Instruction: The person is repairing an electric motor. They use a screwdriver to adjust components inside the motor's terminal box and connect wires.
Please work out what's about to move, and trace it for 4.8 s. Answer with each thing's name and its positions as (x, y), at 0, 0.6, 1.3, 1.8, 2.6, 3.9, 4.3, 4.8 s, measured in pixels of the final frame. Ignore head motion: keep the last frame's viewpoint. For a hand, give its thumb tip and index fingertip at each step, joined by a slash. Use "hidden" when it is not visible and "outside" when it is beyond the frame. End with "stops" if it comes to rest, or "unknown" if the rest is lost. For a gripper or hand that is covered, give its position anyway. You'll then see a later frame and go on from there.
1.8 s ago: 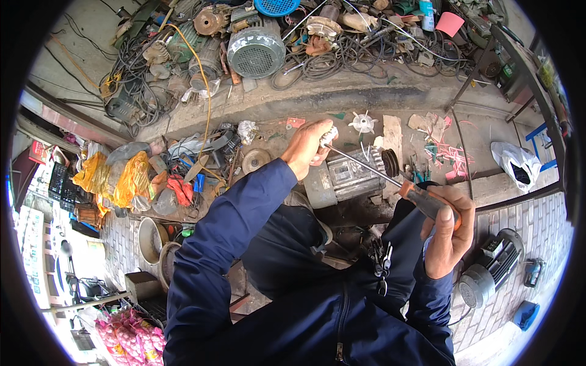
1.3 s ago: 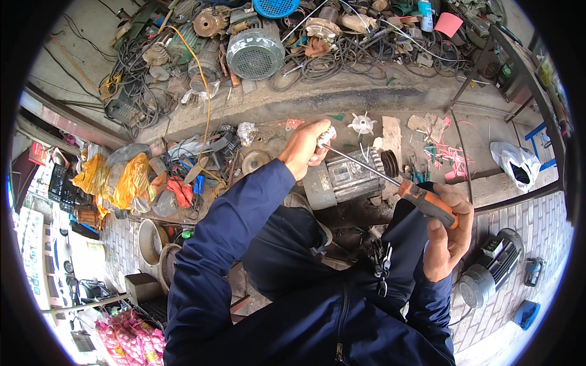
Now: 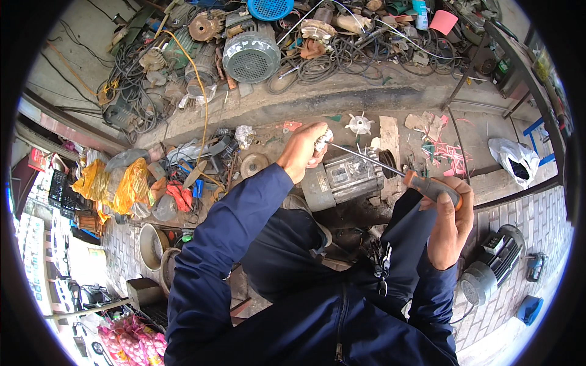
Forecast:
orange and black screwdriver: (411, 179) (411, 193) (391, 219) (388, 217) (405, 197) (400, 194) (404, 191) (405, 191)
left hand: (323, 123)/(328, 139) (325, 125)/(330, 140) (318, 126)/(322, 140) (314, 119)/(319, 136) (312, 116)/(320, 130) (312, 116)/(319, 131) (312, 118)/(320, 131) (313, 121)/(322, 134)
right hand: (444, 192)/(446, 180) (445, 217)/(447, 200) (414, 222)/(390, 216) (400, 238)/(400, 209) (458, 215)/(439, 203) (442, 208)/(437, 197) (443, 209)/(443, 194) (442, 210)/(442, 196)

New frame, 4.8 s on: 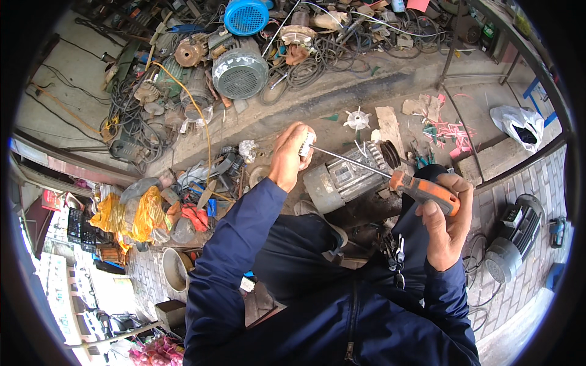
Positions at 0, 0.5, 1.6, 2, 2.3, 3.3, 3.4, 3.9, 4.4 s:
right hand: (439, 194)/(439, 179) (434, 196)/(439, 181) (443, 192)/(442, 185) (443, 184)/(437, 181) (437, 189)/(437, 181) (435, 208)/(446, 193) stops

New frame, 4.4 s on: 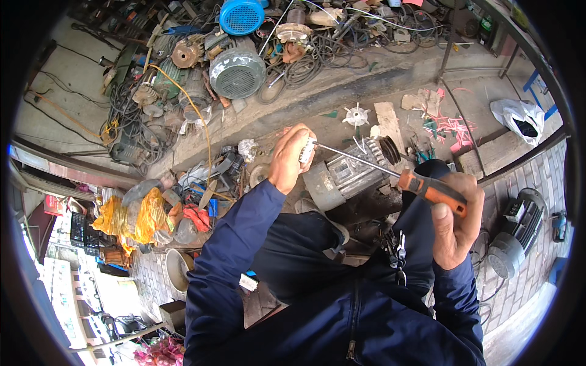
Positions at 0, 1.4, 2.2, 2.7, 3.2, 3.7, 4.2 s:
right hand: (435, 208)/(447, 190) (453, 197)/(448, 176) (443, 204)/(449, 182) (445, 193)/(448, 178) (441, 202)/(446, 185) (444, 189)/(447, 175) (440, 199)/(449, 175)

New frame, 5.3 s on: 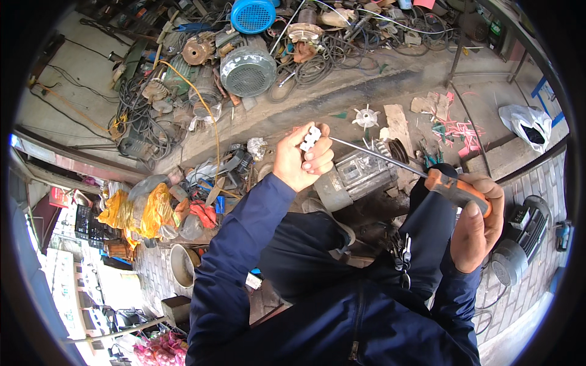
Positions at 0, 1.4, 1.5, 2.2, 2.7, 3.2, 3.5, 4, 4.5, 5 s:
orange and black screwdriver: (434, 180) (421, 180) (422, 178) (416, 176) (416, 177) (414, 180) (417, 180) (438, 168) (434, 170) (425, 170)
white ceramic terminal block: (310, 139) (301, 133) (305, 134) (318, 142) (324, 143) (325, 144) (327, 145) (323, 133) (326, 127) (329, 130)
left hand: (310, 124)/(322, 136) (295, 110)/(314, 127) (299, 110)/(317, 130) (315, 116)/(325, 135) (319, 120)/(327, 133) (321, 121)/(329, 134) (323, 122)/(330, 136) (314, 117)/(332, 128) (318, 123)/(327, 119) (320, 125)/(327, 126)
right hand: (473, 206)/(474, 185) (464, 196)/(461, 179) (464, 196)/(461, 178) (457, 190)/(455, 174) (450, 189)/(449, 177) (453, 199)/(456, 173) (454, 191)/(456, 172) (476, 189)/(474, 171) (471, 186)/(469, 170) (463, 185)/(460, 169)

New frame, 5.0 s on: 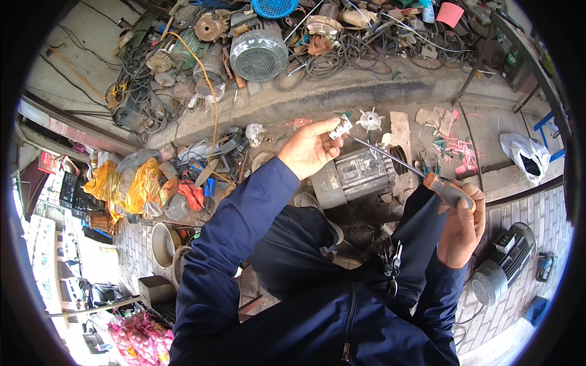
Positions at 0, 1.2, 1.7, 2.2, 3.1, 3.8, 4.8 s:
orange and black screwdriver: (431, 181) (427, 182) (421, 187) (418, 188) (407, 190) (392, 202) (397, 188)
white ceramic terminal block: (341, 127) (344, 127) (340, 126) (339, 127) (333, 123) (332, 122) (324, 124)
left hand: (332, 120)/(339, 123) (335, 122)/(342, 124) (332, 123)/(337, 126) (330, 123)/(335, 125) (323, 117)/(329, 120) (325, 116)/(330, 118) (313, 117)/(320, 119)
right hand: (466, 201)/(464, 187) (462, 194)/(458, 184) (452, 209)/(452, 200) (450, 201)/(449, 193) (427, 215)/(436, 203) (402, 221)/(405, 194) (416, 215)/(427, 201)

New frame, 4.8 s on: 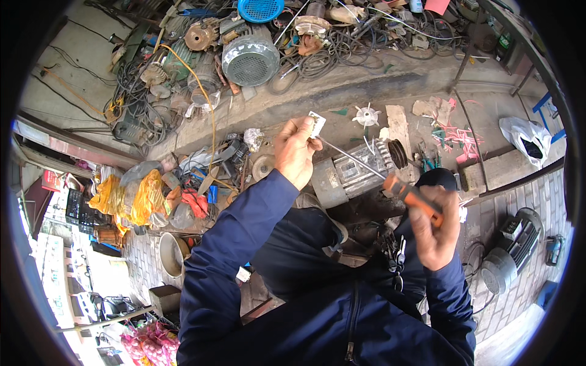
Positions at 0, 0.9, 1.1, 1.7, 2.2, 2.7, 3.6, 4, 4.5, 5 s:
orange and black screwdriver: (392, 184) (437, 181) (436, 181) (439, 178) (464, 180) (430, 183) (431, 180) (431, 175) stops
white ceramic terminal block: (316, 124) (310, 124) (310, 125) (311, 126) (319, 125) (332, 127) (334, 128) (337, 127) stops
left hand: (305, 118)/(312, 119) (310, 121)/(323, 119) (311, 122)/(325, 120) (311, 123)/(324, 120) (316, 120)/(332, 120) (322, 117)/(339, 118) (326, 118)/(336, 120) (328, 118)/(334, 121) (333, 121)/(339, 121) (337, 121)/(341, 121)
right hand: (413, 210)/(424, 195) (462, 207)/(465, 191) (462, 207)/(465, 190) (466, 204)/(467, 189) (488, 207)/(486, 193) (455, 211)/(461, 194) (455, 207)/(462, 190) (464, 188)/(457, 182) (461, 189)/(454, 181) (459, 187)/(458, 173)

